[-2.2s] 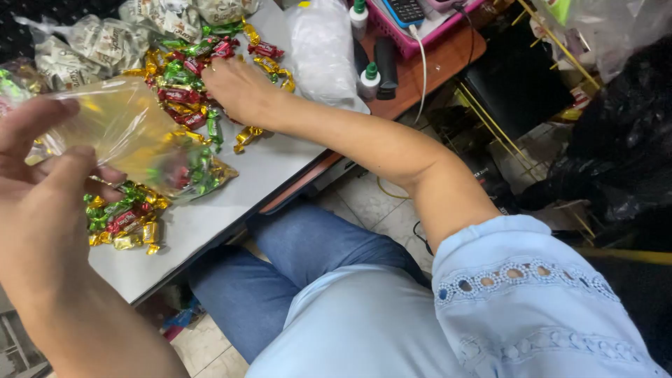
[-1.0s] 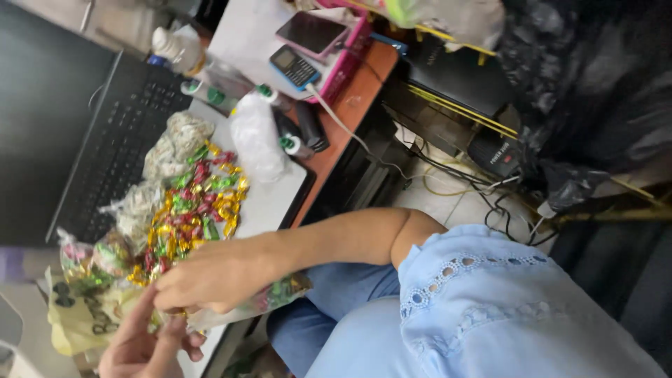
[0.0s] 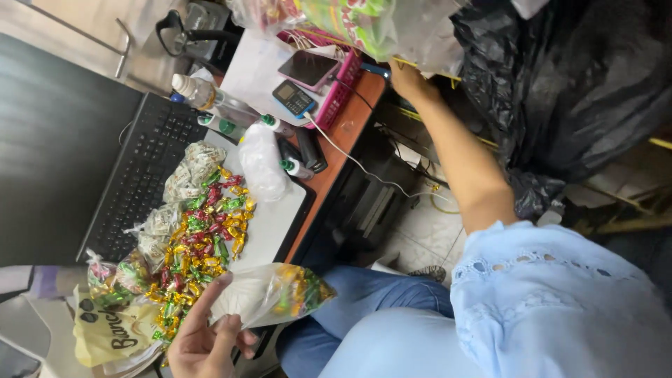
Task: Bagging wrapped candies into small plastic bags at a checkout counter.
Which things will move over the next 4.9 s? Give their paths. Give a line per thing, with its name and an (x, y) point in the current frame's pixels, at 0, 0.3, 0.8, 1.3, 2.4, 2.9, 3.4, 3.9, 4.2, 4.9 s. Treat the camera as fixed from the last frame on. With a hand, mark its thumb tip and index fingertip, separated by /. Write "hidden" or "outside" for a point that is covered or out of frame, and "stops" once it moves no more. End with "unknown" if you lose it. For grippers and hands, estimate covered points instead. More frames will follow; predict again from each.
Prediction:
small clear plastic bag: (271, 294) (269, 292) (261, 288) (245, 298) (139, 302) (145, 296) (149, 309) (148, 313) (136, 311) (127, 315)
handful of red and gold candies: hidden hidden hidden hidden (226, 181) (132, 209) (94, 301) (112, 300) hidden hidden
left hand: (234, 314)/(220, 281) (231, 314)/(216, 284) (223, 310)/(209, 280) (201, 327)/(180, 291) (111, 307)/(86, 286) (126, 290)/(108, 268) (112, 306)/(103, 283) (117, 312)/(101, 285) (114, 318)/(99, 289) (110, 318)/(92, 295)
right hand: (396, 70)/(393, 68) (404, 33)/(402, 34) (443, 43)/(443, 49) unknown

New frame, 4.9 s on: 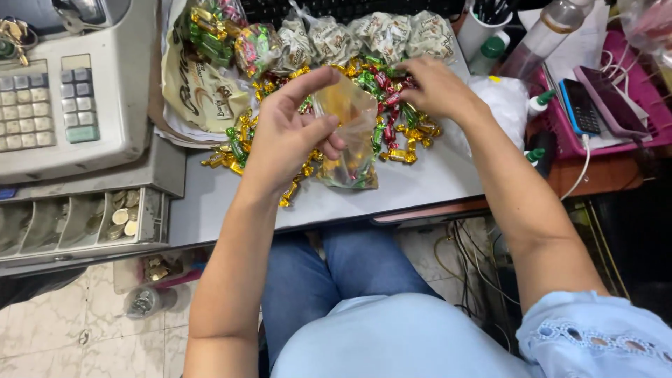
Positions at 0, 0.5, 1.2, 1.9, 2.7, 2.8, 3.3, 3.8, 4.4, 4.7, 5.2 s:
small clear plastic bag: (349, 134) (345, 135) (335, 135) (344, 164) (282, 234) (284, 238) (273, 234) (255, 236) (332, 280) (332, 270) (331, 256)
small bunch of wrapped candies: hidden (395, 71) (386, 53) hidden hidden hidden hidden hidden hidden hidden hidden
left hand: (339, 120)/(336, 75) (334, 123)/(330, 77) (328, 117)/(320, 69) (312, 159)/(352, 180) (310, 225)/(347, 221) (306, 227)/(345, 207) (310, 239)/(324, 247) (300, 247)/(313, 246) (319, 254)/(326, 244) (318, 245)/(326, 230) (325, 249)/(323, 251)
right hand: (400, 97)/(399, 69) (402, 71)/(402, 73) (378, 67)/(378, 45) (350, 147)/(357, 145) (353, 251)/(361, 263) (335, 252)/(351, 260) (380, 217)/(369, 241) (339, 258)/(333, 261) (335, 240)/(331, 240) (336, 241)/(350, 222) (326, 246)/(329, 241)

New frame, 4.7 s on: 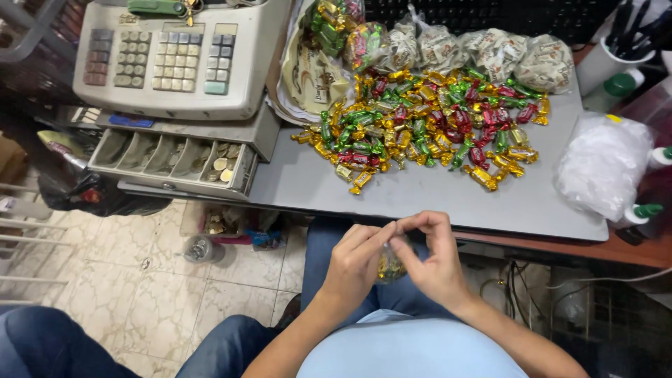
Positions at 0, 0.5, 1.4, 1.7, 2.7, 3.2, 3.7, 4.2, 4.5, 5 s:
small clear plastic bag: (390, 264) (391, 251) (353, 68) (339, 52) (327, 50) stops
small clear plastic bag: hidden hidden hidden hidden hidden outside (458, 271) (420, 263) (425, 263) (412, 262)
left hand: (380, 238)/(392, 225) (384, 244)/(381, 245) (345, 65)/(357, 64) (348, 75)/(356, 40) (570, 206)/(588, 200) (571, 225)/(582, 186) (470, 266)/(471, 221) (418, 236)/(422, 213) (404, 232)/(401, 206) (377, 229)/(369, 207)
right hand: (395, 240)/(415, 225) (386, 242)/(390, 238) (427, 228)/(422, 224) (460, 238)/(455, 229) (612, 198)/(635, 193) outside (449, 241)/(448, 240) (433, 246)/(431, 236) (435, 242)/(430, 236) (464, 258)/(462, 255)

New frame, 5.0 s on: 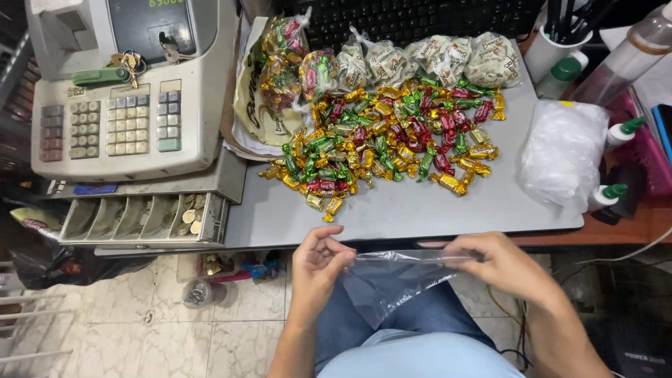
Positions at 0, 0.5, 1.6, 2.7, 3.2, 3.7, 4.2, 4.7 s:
small clear plastic bag: (394, 278) (395, 271) (452, 251) (403, 272) (412, 225) (413, 215) (421, 211) (360, 153)
small bunch of wrapped candies: hidden hidden hidden (464, 140) (485, 118) (437, 145) (418, 158) hidden
left hand: (352, 252)/(342, 231) (337, 256)/(335, 238) (410, 267)/(391, 256) (377, 256)/(400, 254) (397, 196)/(408, 184) (427, 187)/(419, 144) (428, 181)/(420, 136) (366, 171)/(333, 94)
right hand: (446, 265)/(444, 261) (480, 245)/(471, 240) (402, 302)/(408, 266) (447, 168)/(439, 150) (468, 125)/(473, 113) (427, 156)/(423, 137) (414, 124)/(400, 117) (367, 209)/(393, 153)

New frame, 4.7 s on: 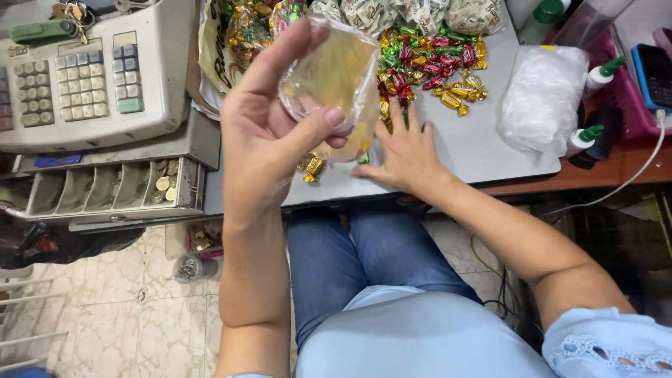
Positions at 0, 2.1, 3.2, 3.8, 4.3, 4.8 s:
small clear plastic bag: (336, 94) (347, 117) (367, 99) (384, 97) (388, 102) (378, 100)
green-wrapped candy: (363, 159) (364, 173) hidden hidden hidden hidden
handful of gold-wrapped candies: (459, 92) (459, 92) (459, 92) (457, 90) (393, 51) hidden
left hand: (342, 113)/(303, 28) (353, 95)/(334, 47) (372, 102)/(355, 41) (386, 89)/(365, 33) (405, 91)/(388, 37) (382, 91)/(359, 37)
right hand: (352, 170)/(376, 111) (350, 55)/(366, 63) unknown

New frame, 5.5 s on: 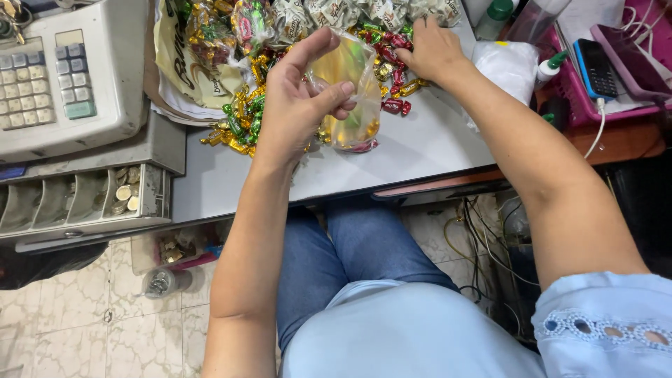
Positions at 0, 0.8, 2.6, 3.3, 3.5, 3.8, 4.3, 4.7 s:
small clear plastic bag: (352, 92) (354, 101) (343, 96) (346, 96) (351, 101) (344, 106) (346, 111) (343, 96)
green-wrapped candies: (412, 42) (353, 38) hidden hidden hidden hidden hidden hidden
handful of red and green candies: hidden hidden (404, 40) (416, 10) (360, 37) (335, 43) (329, 68) hidden
left hand: (351, 87)/(328, 32) (360, 85)/(341, 29) (346, 91)/(323, 31) (351, 88)/(332, 33) (359, 86)/(336, 30) (353, 81)/(334, 51) (348, 84)/(331, 33) (346, 91)/(330, 38)
right hand: (397, 49)/(418, 32) (363, 46)/(364, 30) (426, 43)/(399, 25) (412, 26)/(418, 15) (381, 36)/(385, 29) (352, 71)/(348, 52) (357, 81)/(349, 78) (380, 113)/(382, 52)

